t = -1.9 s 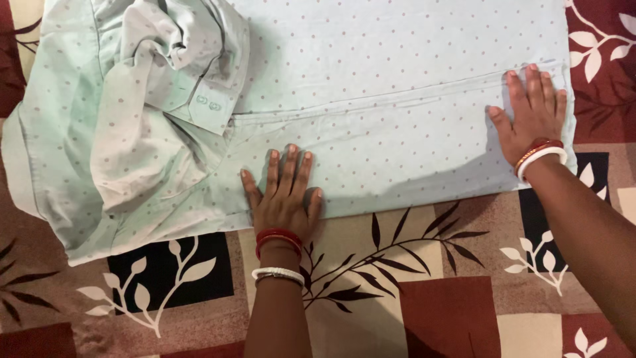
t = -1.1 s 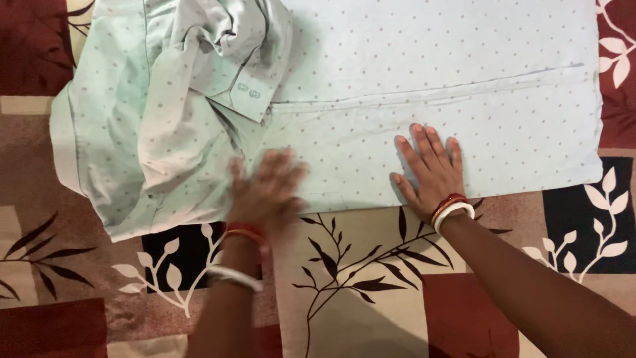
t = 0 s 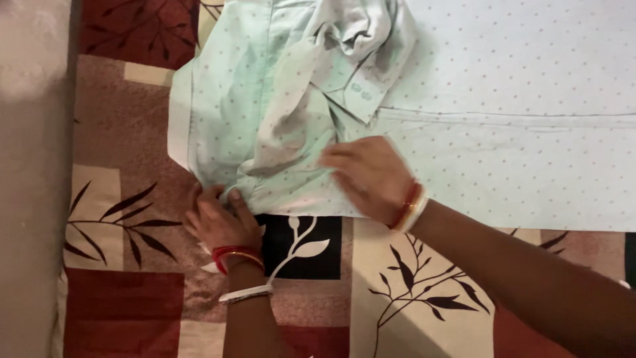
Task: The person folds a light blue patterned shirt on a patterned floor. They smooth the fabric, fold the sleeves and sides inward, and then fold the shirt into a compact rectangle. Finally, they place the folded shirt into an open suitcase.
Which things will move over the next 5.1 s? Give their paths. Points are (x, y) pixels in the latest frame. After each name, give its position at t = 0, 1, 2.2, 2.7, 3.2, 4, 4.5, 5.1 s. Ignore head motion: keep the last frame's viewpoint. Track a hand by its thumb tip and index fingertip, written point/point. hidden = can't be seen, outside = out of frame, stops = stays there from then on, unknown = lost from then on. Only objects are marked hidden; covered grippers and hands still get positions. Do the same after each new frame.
light blue patterned shirt: (437, 94) (423, 101) (442, 86) (442, 86) (442, 86) (434, 75) (442, 77) (426, 95)
left hand: (234, 190)/(220, 189) (208, 189)/(193, 188) (223, 178)/(214, 169) (289, 165)/(249, 150) (286, 157)/(244, 150) (281, 158)/(239, 152) (279, 160)/(233, 146) (276, 163)/(221, 155)
right hand: (333, 174)/(326, 162) (311, 212)/(288, 193) (393, 193)/(387, 156) (394, 193)/(387, 155) (404, 169)/(399, 137) outside outside (631, 153)/(622, 144)

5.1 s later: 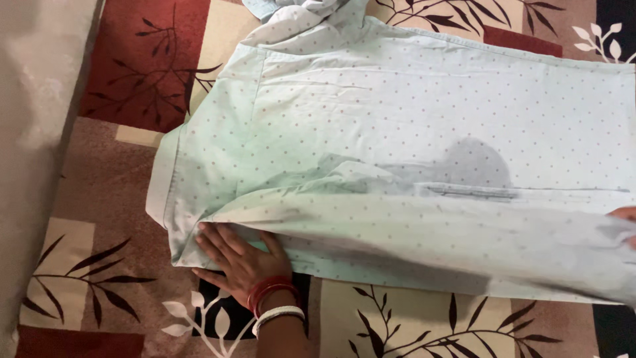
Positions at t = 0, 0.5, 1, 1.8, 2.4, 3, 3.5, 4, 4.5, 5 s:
light blue patterned shirt: (409, 169) (410, 167) (408, 165) (393, 162) (407, 162) (403, 167) (410, 160) (418, 160) stops
left hand: (261, 232)/(211, 222) (253, 237)/(204, 230) (253, 236)/(206, 227) (236, 228)/(229, 217) (361, 172)/(345, 173) (371, 193)/(341, 196) (343, 156)/(328, 156) (397, 185)/(403, 164) (481, 247)/(478, 212) (369, 188)/(355, 156)
right hand: (595, 240)/(588, 230) (563, 236)/(556, 237) (577, 272)/(578, 272) (593, 271)/(597, 262) outside outside (625, 263)/(632, 238) outside (544, 234)/(542, 205) (539, 235)/(537, 206)

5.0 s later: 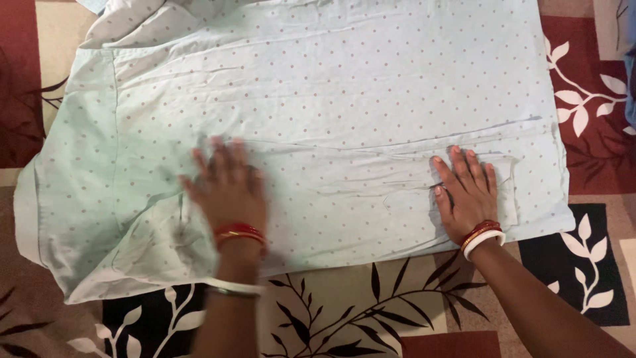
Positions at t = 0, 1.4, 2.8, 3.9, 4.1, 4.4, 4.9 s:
light blue patterned shirt: (308, 137) (308, 137) (312, 129) (359, 278) (367, 289) (367, 293) (358, 287)
left hand: (266, 175)/(244, 143) (173, 259)/(111, 254) (138, 254)/(120, 254) outside outside outside outside
right hand: (441, 188)/(437, 159) (439, 183)/(441, 155) (544, 153)/(544, 148) (590, 289)/(602, 279) (596, 303)/(603, 295) (594, 309)/(608, 291) (464, 291)/(464, 268)

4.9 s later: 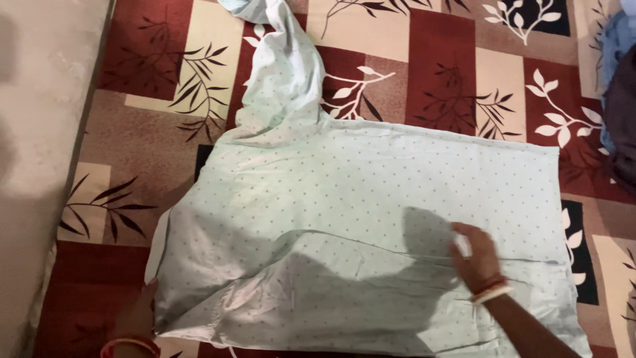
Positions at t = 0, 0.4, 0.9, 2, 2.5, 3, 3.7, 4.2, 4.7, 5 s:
light blue patterned shirt: (366, 234) (350, 227) (337, 216) (314, 176) stops
left hand: (157, 287)/(155, 292) (146, 279)/(141, 280) (171, 204)/(157, 198) (279, 162)/(255, 146) (279, 164)/(254, 145) (283, 169)/(251, 148) (286, 173)/(256, 161) (283, 174)/(255, 155) (276, 165)/(249, 149) (277, 165)/(249, 149)
right hand: (452, 243)/(456, 226) (363, 254)/(361, 229) (362, 253)/(357, 227) (363, 254)/(358, 227) (342, 203)/(334, 187) (289, 155)/(280, 141) (228, 178)/(210, 166) (251, 172)/(240, 151) (306, 146)/(302, 120) (330, 156)/(333, 129)

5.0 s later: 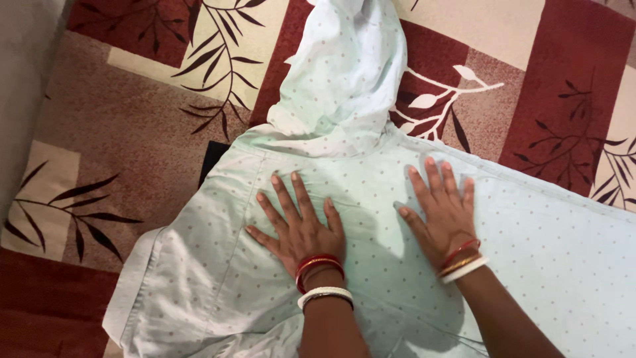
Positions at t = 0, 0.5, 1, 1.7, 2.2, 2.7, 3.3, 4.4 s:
right hand: (400, 205)/(412, 163) (430, 216)/(451, 177) (463, 226)/(490, 190) (508, 250)/(533, 218) (525, 238)/(550, 206) (550, 244)/(576, 213) (573, 262)/(600, 234) (620, 265)/outside

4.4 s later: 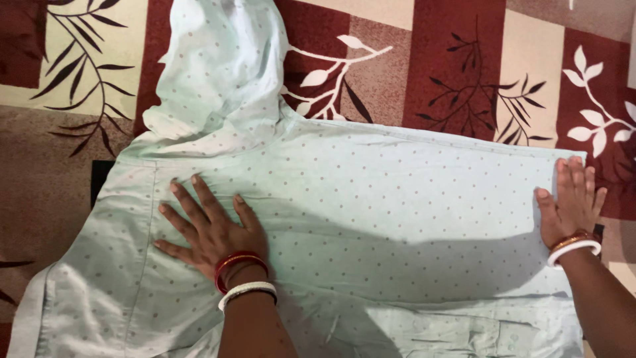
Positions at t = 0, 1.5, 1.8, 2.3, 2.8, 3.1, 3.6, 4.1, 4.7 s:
light blue patterned shirt: (300, 283) (300, 283) (304, 271) (317, 269) (322, 287) (317, 307) (316, 323) (312, 324) (302, 306)
left hand: (235, 198)/(192, 176) (278, 144)/(285, 112) (292, 111)/(308, 86) (258, 132)/(253, 123) (206, 186)/(212, 179) (186, 257)/(197, 248) (198, 322)/(204, 311) (209, 341)/(209, 323) (311, 265)/(312, 233)
right hand: (535, 189)/(562, 160) (453, 160)/(462, 121) (460, 156)/(471, 133) (489, 173)/(488, 161) (520, 211)/(520, 203) (519, 245)/(518, 230) (531, 293)/(518, 265) (532, 316)/(513, 283) (528, 280)/(526, 265)

